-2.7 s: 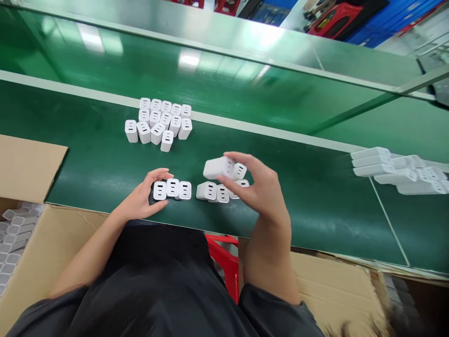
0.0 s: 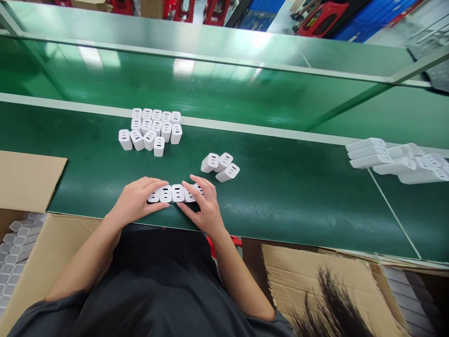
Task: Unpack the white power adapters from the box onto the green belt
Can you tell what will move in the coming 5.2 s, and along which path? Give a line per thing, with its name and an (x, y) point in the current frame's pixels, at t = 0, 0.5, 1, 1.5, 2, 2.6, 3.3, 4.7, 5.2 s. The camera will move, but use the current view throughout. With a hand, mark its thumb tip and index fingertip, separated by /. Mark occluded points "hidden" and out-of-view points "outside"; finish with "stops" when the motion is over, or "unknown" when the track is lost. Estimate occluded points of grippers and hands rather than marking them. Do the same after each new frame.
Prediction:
set of four white adapters: (161, 195) (167, 194) (168, 194) (150, 188) (107, 212) (11, 252) (30, 263) hidden hidden
left hand: (167, 203)/(167, 185) (176, 205)/(173, 180) (176, 203)/(176, 181) (150, 188)/(148, 174) (87, 190)/(118, 191) outside/(18, 281) (8, 308)/(39, 294) unknown
right hand: (180, 200)/(181, 183) (196, 199)/(192, 179) (200, 201)/(196, 179) (204, 205)/(203, 181) (115, 220)/(97, 199) (31, 248)/outside (35, 252)/(40, 260) (109, 217)/(94, 208) (183, 201)/(176, 188)

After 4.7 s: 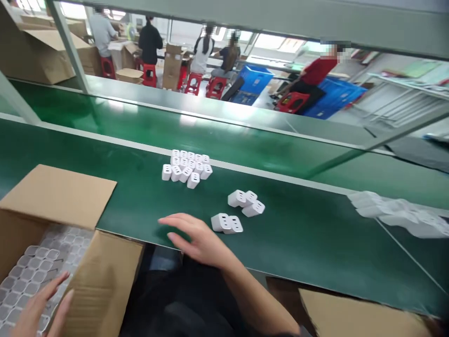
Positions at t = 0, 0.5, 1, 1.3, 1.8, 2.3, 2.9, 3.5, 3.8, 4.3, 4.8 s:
white power adapter: (166, 172) (166, 172) (165, 174) (170, 181) (169, 179) (173, 182) (180, 186) (179, 185) (184, 188) (199, 193) (215, 198)
set of three white adapters: (185, 175) (185, 175) (185, 180) (187, 181) (186, 182) (186, 189) (186, 203) (181, 203) (176, 203) (181, 203) (196, 194)
right hand: (172, 235)/(159, 224) (224, 231)/(219, 217) (225, 207)/(217, 192) (204, 185)/(196, 175) (202, 189)/(192, 174) (201, 198)/(188, 181) (196, 226)/(187, 191) (190, 208)/(180, 189) (195, 208)/(182, 194) (201, 204)/(184, 195) (221, 201)/(206, 189)

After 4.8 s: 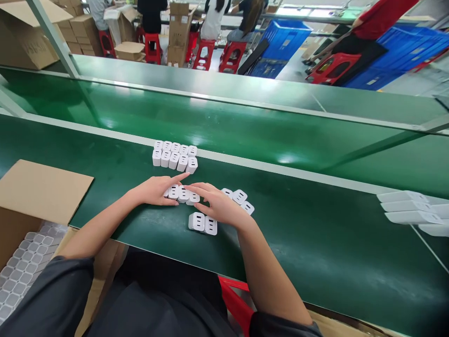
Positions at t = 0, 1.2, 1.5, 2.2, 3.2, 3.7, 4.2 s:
white power adapter: (194, 197) (195, 196) (195, 196) (193, 196) (216, 190) (211, 191) (211, 190)
left hand: (177, 203)/(187, 174) (169, 198)/(182, 175) (172, 200)/(182, 178) (179, 201)/(183, 183) stops
right hand: (196, 202)/(182, 188) (192, 203)/(186, 186) (192, 203)/(185, 185) (191, 204)/(186, 184) (222, 206)/(223, 177) (209, 199)/(215, 178) (208, 192)/(210, 179)

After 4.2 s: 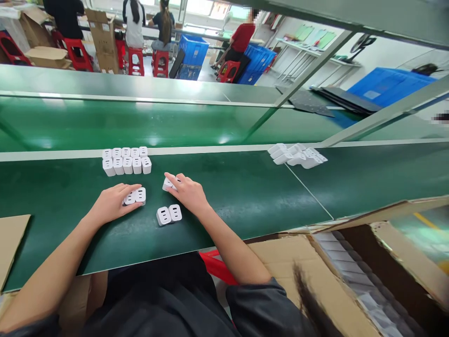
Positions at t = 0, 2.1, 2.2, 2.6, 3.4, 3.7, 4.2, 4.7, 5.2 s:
white power adapter: (163, 216) (163, 216) (163, 216) (163, 216) (162, 215) (162, 215) (162, 214) (84, 228) outside
white power adapter: (175, 213) (175, 213) (175, 213) (175, 213) (173, 215) (174, 216) (172, 215) (166, 220) (166, 220)
white power adapter: (168, 184) (272, 147) (269, 151) hidden hidden hidden hidden hidden hidden
set of three white adapters: (131, 197) hidden (129, 199) (132, 201) (141, 215) (144, 217) (148, 216) (97, 262) outside
right hand: (166, 187)/(165, 175) (266, 149)/(282, 141) (264, 150)/(279, 144) (226, 136)/(235, 124) (160, 225)/(158, 201) (166, 223)/(162, 207) (164, 223)/(163, 207) (141, 245)/(134, 220) outside

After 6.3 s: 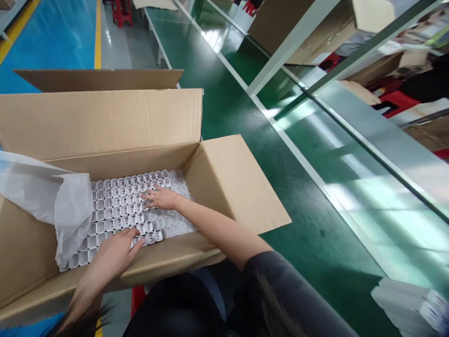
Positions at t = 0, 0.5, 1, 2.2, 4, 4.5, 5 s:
right hand: (156, 203)/(147, 208) outside/(418, 324) outside outside outside outside outside

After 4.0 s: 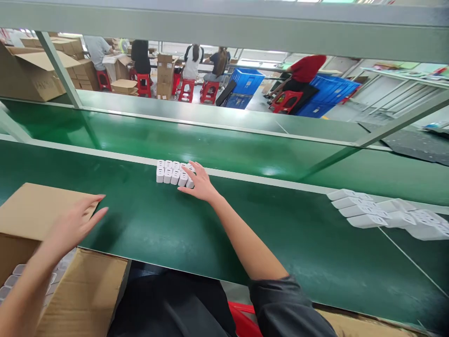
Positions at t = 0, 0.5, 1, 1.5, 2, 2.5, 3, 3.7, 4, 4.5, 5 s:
row of four white adapters: (172, 176) (169, 182) (194, 211) (200, 211) (197, 210) (194, 210) (195, 215) (191, 218) stops
white power adapter: (191, 182) (187, 185) (222, 214) (223, 213) (227, 210) (220, 209) (217, 218) stops
row of four white adapters: (173, 165) (173, 165) (173, 165) (173, 165) (173, 165) (173, 165) (173, 165) (172, 168) (176, 169) (156, 193) (159, 209)
left hand: (99, 212)/(98, 201) (166, 192)/(169, 180) (184, 223)/(185, 202) (208, 224)/(206, 200) (192, 190)/(194, 190) (195, 196)/(194, 194) (201, 222)/(205, 209) (173, 175)/(173, 155) (185, 173)/(186, 161) (165, 200)/(164, 187) (168, 221)/(167, 201)
right hand: (180, 188)/(182, 168) (180, 193)/(176, 180) (210, 223)/(205, 200) (217, 225)/(211, 199) (219, 218)/(216, 202) (219, 221)/(216, 204) (212, 227)/(205, 210) (219, 198)/(210, 200) (220, 197)/(211, 199) (219, 198)/(211, 200) (200, 176)/(187, 165)

